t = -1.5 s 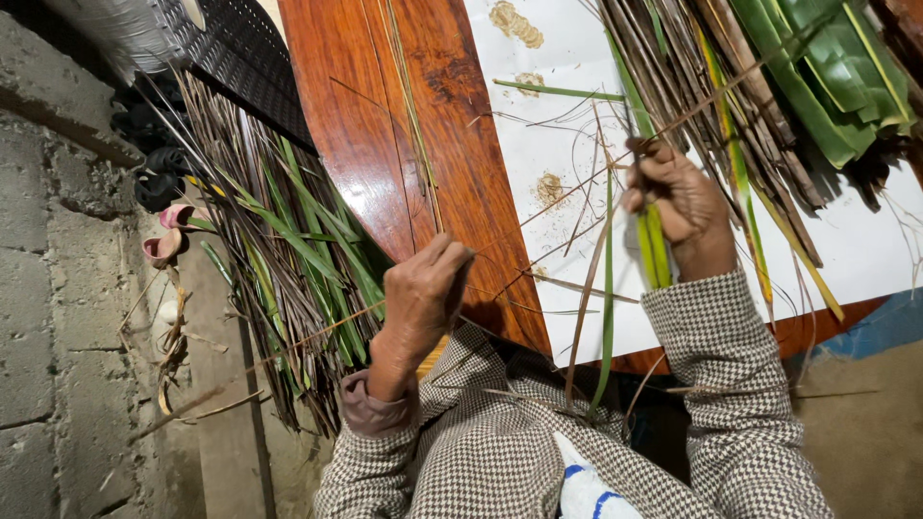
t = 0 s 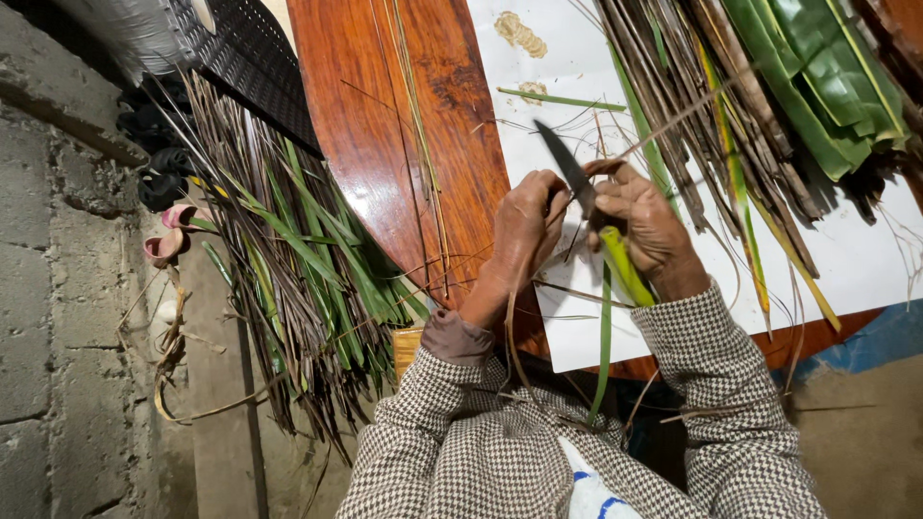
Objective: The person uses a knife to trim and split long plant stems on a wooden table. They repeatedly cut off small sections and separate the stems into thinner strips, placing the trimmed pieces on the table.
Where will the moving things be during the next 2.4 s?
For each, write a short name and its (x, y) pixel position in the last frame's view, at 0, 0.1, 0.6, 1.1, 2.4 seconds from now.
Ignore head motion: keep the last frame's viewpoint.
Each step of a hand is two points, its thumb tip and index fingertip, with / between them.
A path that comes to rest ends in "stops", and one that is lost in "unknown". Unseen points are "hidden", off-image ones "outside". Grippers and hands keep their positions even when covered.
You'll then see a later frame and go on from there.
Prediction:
knife with yellow-green handle: (594, 211) (601, 205) (599, 213) (623, 203) (582, 236)
long thin brown palm stem: (577, 185) (579, 193) (579, 202) (574, 205) (555, 196)
left hand: (561, 195)/(557, 195) (567, 198)/(561, 198) (568, 208)/(565, 205) (563, 230)/(562, 234) (540, 227)/(541, 228)
right hand: (593, 201)/(594, 174) (598, 199)/(598, 173) (601, 198)/(599, 184) (628, 184)/(623, 174) (581, 222)/(573, 204)

